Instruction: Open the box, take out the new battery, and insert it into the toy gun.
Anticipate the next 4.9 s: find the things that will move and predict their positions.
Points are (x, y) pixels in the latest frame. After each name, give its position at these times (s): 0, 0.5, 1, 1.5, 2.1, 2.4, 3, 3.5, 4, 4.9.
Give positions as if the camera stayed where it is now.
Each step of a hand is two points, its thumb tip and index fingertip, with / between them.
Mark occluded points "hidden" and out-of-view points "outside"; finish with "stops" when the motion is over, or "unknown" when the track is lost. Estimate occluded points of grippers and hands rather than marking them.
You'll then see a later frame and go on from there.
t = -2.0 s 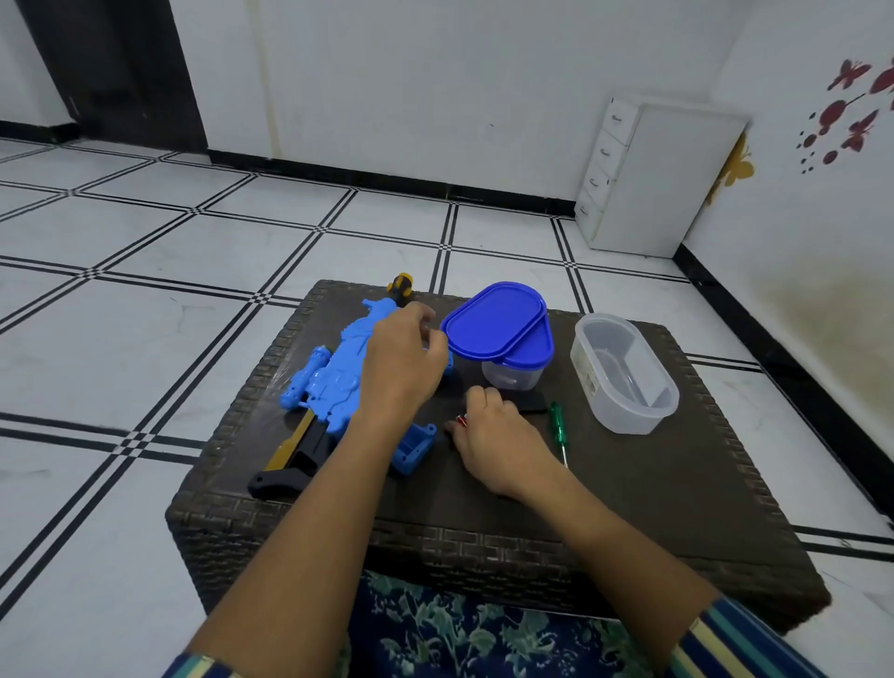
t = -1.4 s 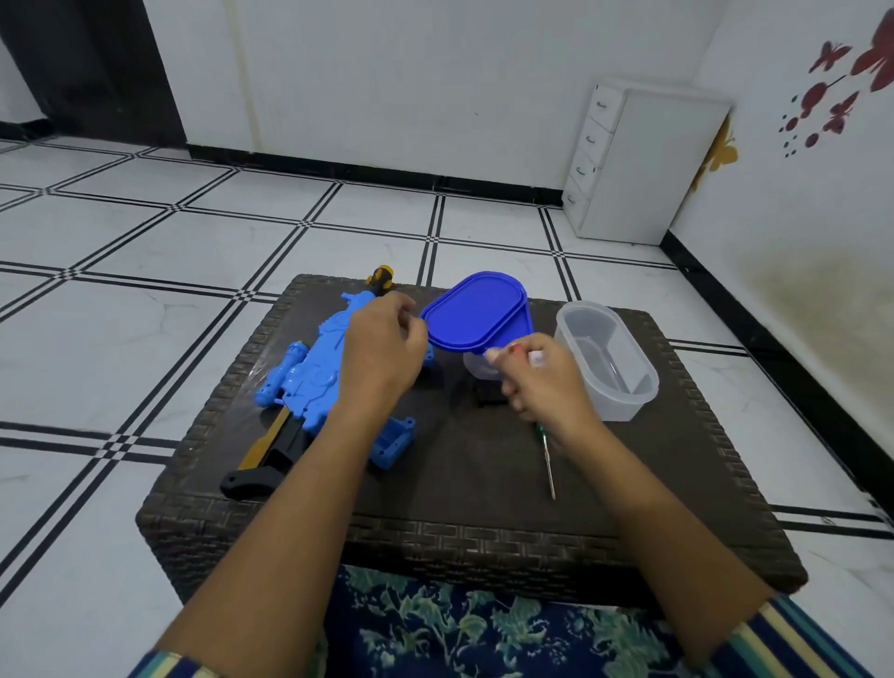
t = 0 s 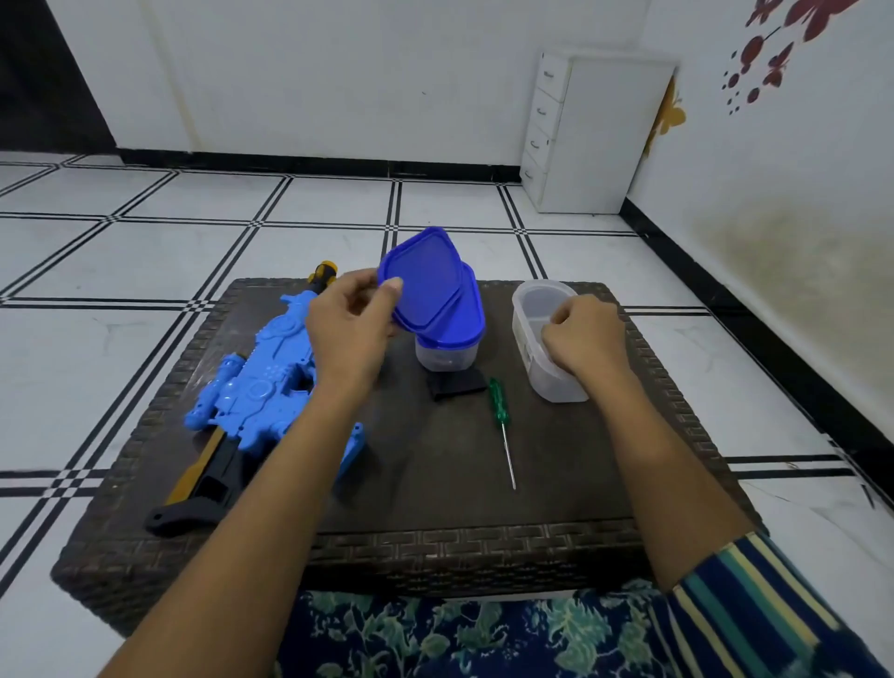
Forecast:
blue oval lid: (422, 278) (593, 310) (588, 318) (578, 318) (577, 323) (572, 327) (553, 294) (553, 294) (553, 294) hidden
blue oval lid: (461, 316) (461, 316) (461, 316) (461, 316) (461, 316) (461, 316) (448, 306) (458, 309) (555, 198) (563, 318)
clear plastic box with label: (545, 343) (545, 343) (569, 367) (568, 368) (560, 372) (561, 376) hidden hidden (550, 366) (550, 366)
clear plastic box: (447, 352) (447, 352) (447, 352) (447, 352) (447, 353) (447, 354) (447, 354) (457, 351) (442, 320) (442, 320)
left hand: (392, 278)/(389, 277) (585, 361)/(584, 344) (555, 337)/(540, 335) (546, 350)/(539, 350) (522, 277)/(513, 286) (523, 287)/(511, 286) (424, 260)/(433, 270) (399, 239)/(438, 271) (427, 230)/(415, 231) (355, 296)/(370, 299)
right hand: (557, 324)/(557, 337) (597, 301)/(605, 329) (588, 292)/(588, 331) (590, 308)/(587, 338) (554, 269)/(570, 284) (556, 280)/(572, 289) (431, 236)/(450, 259) (442, 241)/(450, 260) (626, 115)/(613, 146) (434, 336)/(432, 326)

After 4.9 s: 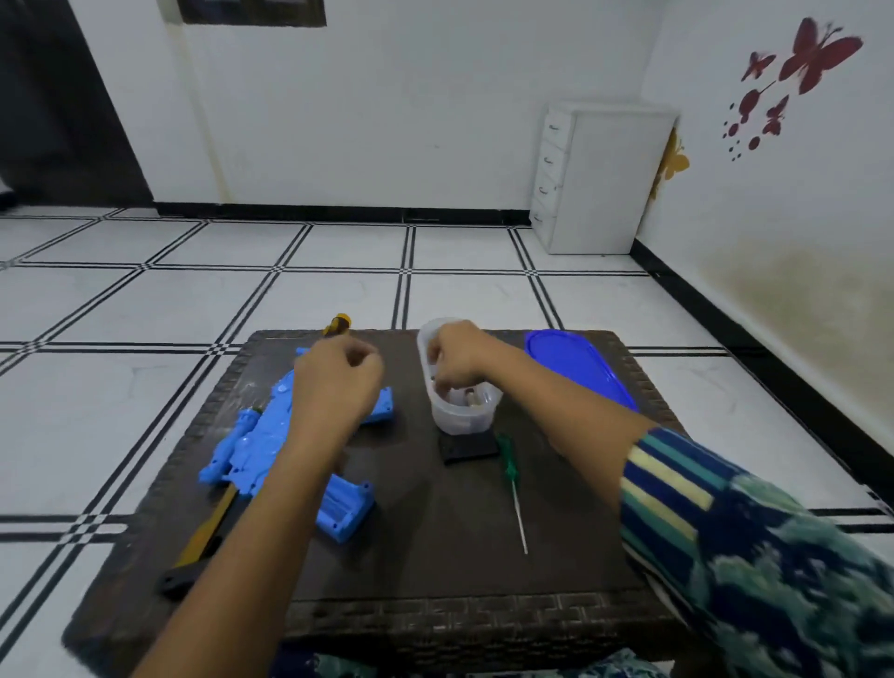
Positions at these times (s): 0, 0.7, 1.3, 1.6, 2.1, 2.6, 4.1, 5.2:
gold and black AA battery: (471, 398) (471, 398) (471, 398) (471, 398) (478, 393) (437, 348) hidden (320, 502)
left hand: (365, 354)/(379, 356) (294, 433)/(307, 435) (272, 460)/(298, 456) (278, 464)/(301, 457) (275, 461)/(298, 458) (274, 461)/(299, 456) (266, 448)/(289, 433) (302, 418)/(323, 409)
right hand: (443, 389)/(441, 378) (346, 412)/(371, 424) (318, 510)/(317, 505) (311, 486)/(322, 475) (485, 398)/(473, 379) (435, 345)/(436, 329) (296, 513)/(317, 516) (434, 368)/(422, 340)

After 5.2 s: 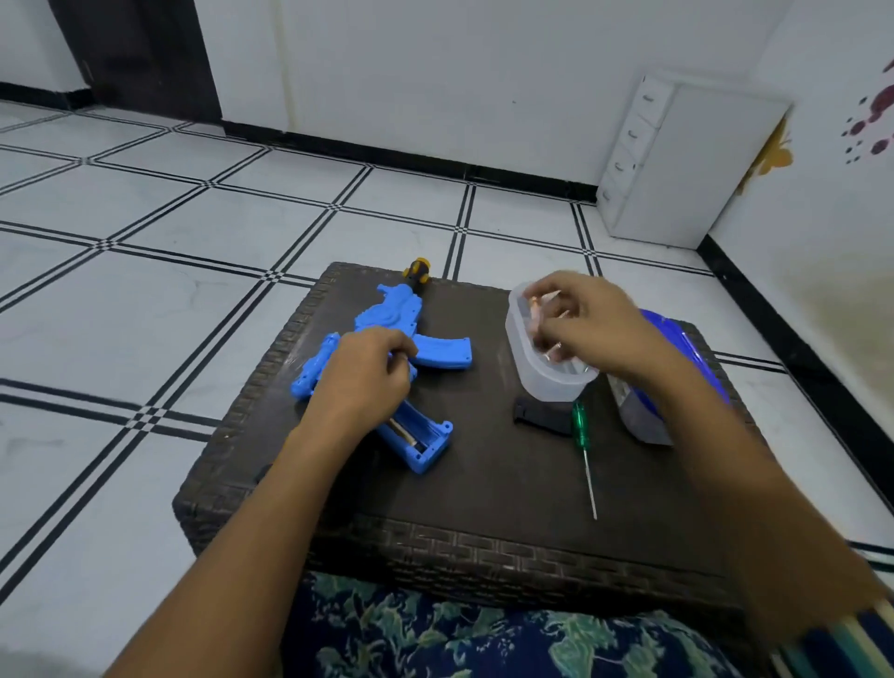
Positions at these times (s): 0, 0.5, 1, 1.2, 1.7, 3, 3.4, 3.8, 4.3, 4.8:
blue oval lid: (684, 354) (684, 354) (684, 354) (684, 354) (684, 354) (588, 317) (592, 324) (572, 317) (563, 319) (556, 320)
clear plastic box: (546, 356) (546, 356) (546, 356) (546, 356) (546, 356) (579, 374) (585, 379) (561, 371) (551, 370) (546, 372)
gold and black AA battery: (535, 313) (422, 434) (414, 424) stops
left hand: (395, 352)/(414, 347) (381, 390)/(396, 384) (379, 389)/(402, 385) (379, 387)/(401, 383) (420, 363)/(429, 352) (549, 316)/(529, 322) (541, 324)/(534, 347) (524, 312)/(512, 339) stops
right hand: (537, 326)/(527, 296) (429, 427)/(427, 430) (414, 422)/(423, 414) (425, 444)/(423, 425) (523, 393)/(539, 392) (608, 329)/(609, 339) (613, 339)/(614, 339) (596, 330)/(585, 326) (572, 324)/(578, 342) (573, 328)/(582, 341)

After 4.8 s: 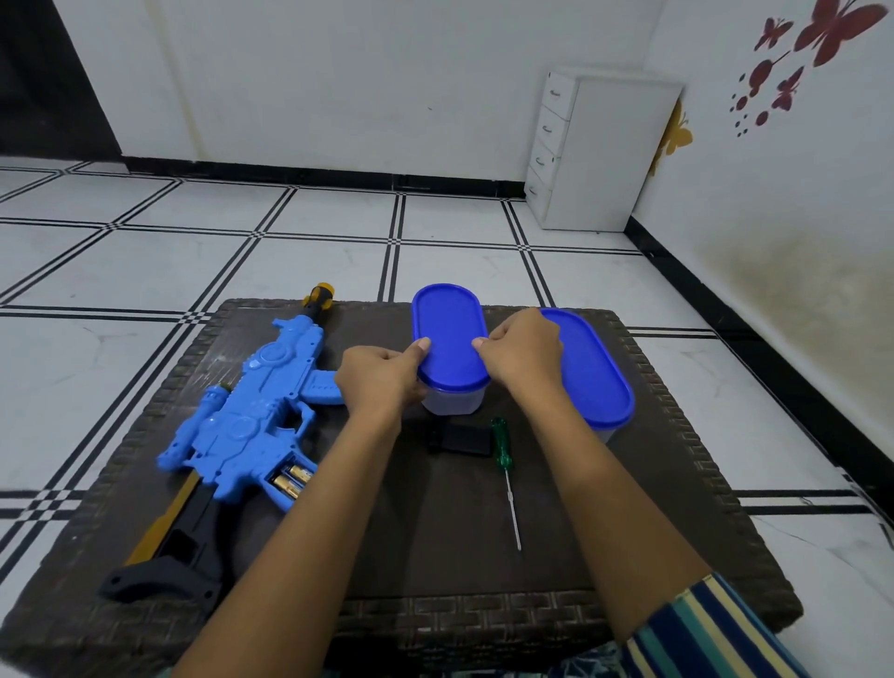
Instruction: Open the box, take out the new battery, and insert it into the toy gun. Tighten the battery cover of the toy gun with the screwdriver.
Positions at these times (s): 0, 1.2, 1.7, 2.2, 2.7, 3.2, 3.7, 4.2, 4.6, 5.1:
clear plastic box: (453, 391) (430, 398) stops
black battery cover: (460, 439) (460, 439) (384, 458) (291, 481) (314, 490) (319, 484) (316, 489) (314, 499) stops
left hand: (424, 335)/(418, 366) (374, 273)/(374, 298) (265, 427)/(269, 443) (277, 446)/(277, 442) (297, 471)/(282, 438) (303, 472)/(280, 439) (302, 476)/(280, 443) (300, 482)/(280, 448) (293, 480)/(278, 448) (316, 503)/(292, 449)
right hand: (482, 337)/(494, 350) (426, 358)/(457, 373) (394, 484)/(413, 457) (303, 508)/(313, 497) (311, 514)/(304, 465) (346, 504)/(337, 473) (342, 502)/(339, 488) (346, 510)/(346, 499) (339, 503)/(338, 499) (334, 506)/(327, 480)

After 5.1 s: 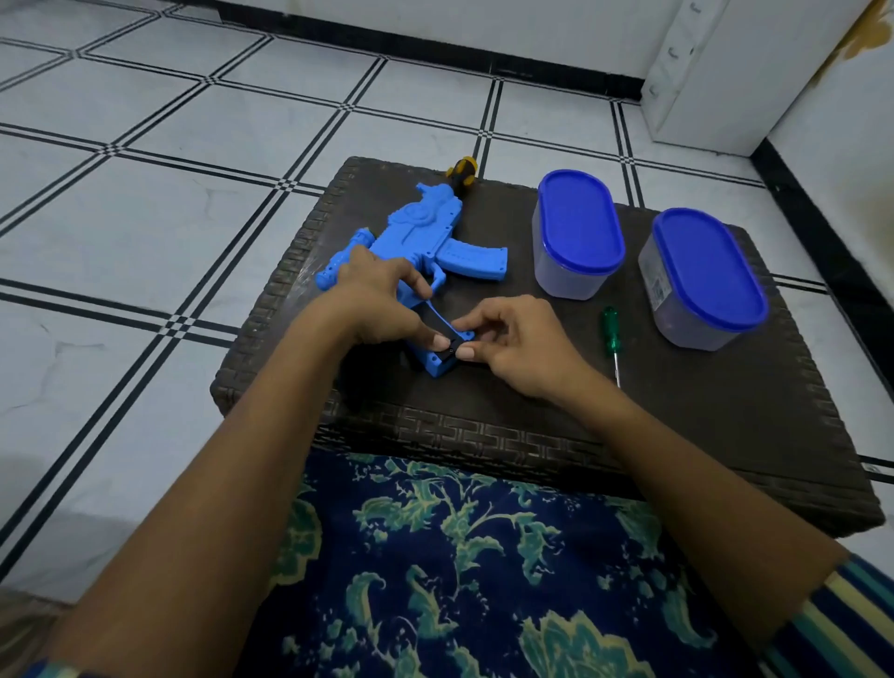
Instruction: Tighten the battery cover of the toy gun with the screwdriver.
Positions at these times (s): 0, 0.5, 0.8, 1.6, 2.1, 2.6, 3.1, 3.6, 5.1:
green-handled screwdriver: (613, 345) (574, 342) (551, 340) (472, 277) (457, 281) (464, 279) (465, 295) (464, 282) (493, 331)
left hand: (449, 342)/(430, 295) (444, 321)/(427, 300) (448, 311)/(428, 297) (447, 315)/(426, 298) (445, 315)/(425, 297) (445, 315)/(426, 299) (445, 315)/(426, 299) (442, 316)/(424, 302) (491, 312)/(489, 312)
right hand: (459, 351)/(453, 328) (559, 314)/(606, 322) (537, 310)/(550, 321) (467, 249)/(475, 213) (462, 222)/(444, 192) (473, 236)/(450, 200) (466, 231)/(454, 233) (444, 232)/(438, 195) (505, 333)/(512, 317)

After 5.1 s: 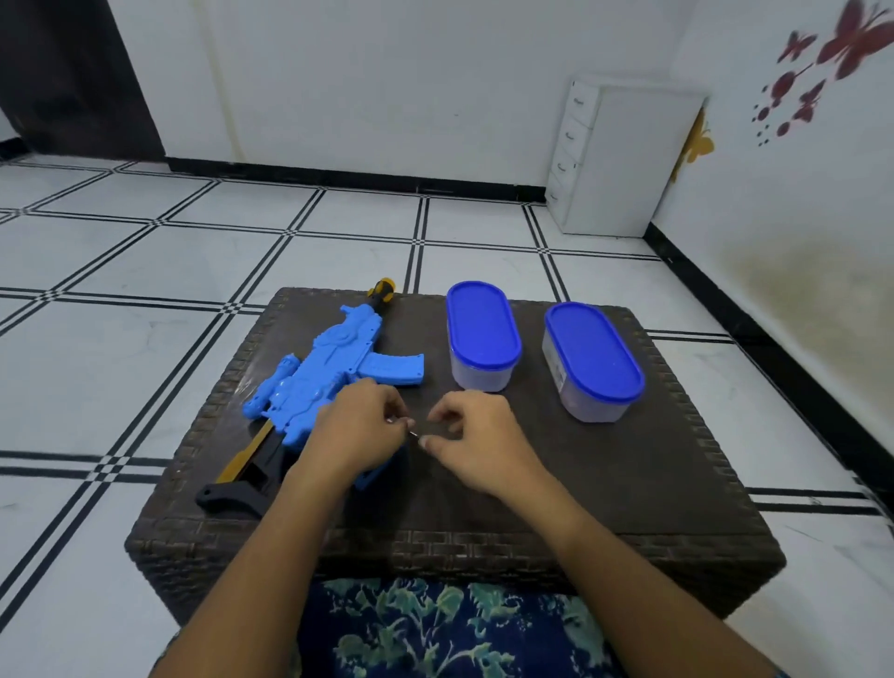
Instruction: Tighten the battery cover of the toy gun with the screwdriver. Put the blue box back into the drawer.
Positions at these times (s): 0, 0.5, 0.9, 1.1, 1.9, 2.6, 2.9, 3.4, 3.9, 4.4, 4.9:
blue oval lid: (594, 352) (594, 352) (594, 352) (594, 352) (594, 350) (555, 231) (564, 19) outside outside outside outside
blue oval lid: (483, 324) (485, 331) (499, 347) (504, 347) (515, 350) (485, 238) (459, 35) outside outside outside outside
clear plastic box with label: (587, 387) (587, 387) (587, 387) (587, 387) (590, 394) (545, 291) (546, 123) outside outside outside outside
clear plastic box: (481, 366) (488, 377) (505, 394) (512, 395) (512, 400) (485, 270) (456, 27) outside outside outside outside
green-handled screwdriver: (415, 435) (461, 464) (442, 399) (423, 345) (462, 325) (439, 215) (391, 13) outside outside outside outside
left hand: (412, 416)/(408, 417) (449, 330)/(449, 360) (462, 422)/(432, 434) (443, 361)/(455, 380) (516, 329)/(482, 347) (478, 224)/(474, 243) (456, 0)/(434, 97) outside outside outside outside
right hand: (423, 436)/(429, 419) (520, 345)/(521, 369) (547, 351)/(546, 382) (553, 350)/(558, 385) (618, 343)/(616, 358) (580, 239)/(576, 258) (592, 49)/(604, 67) outside outside outside outside

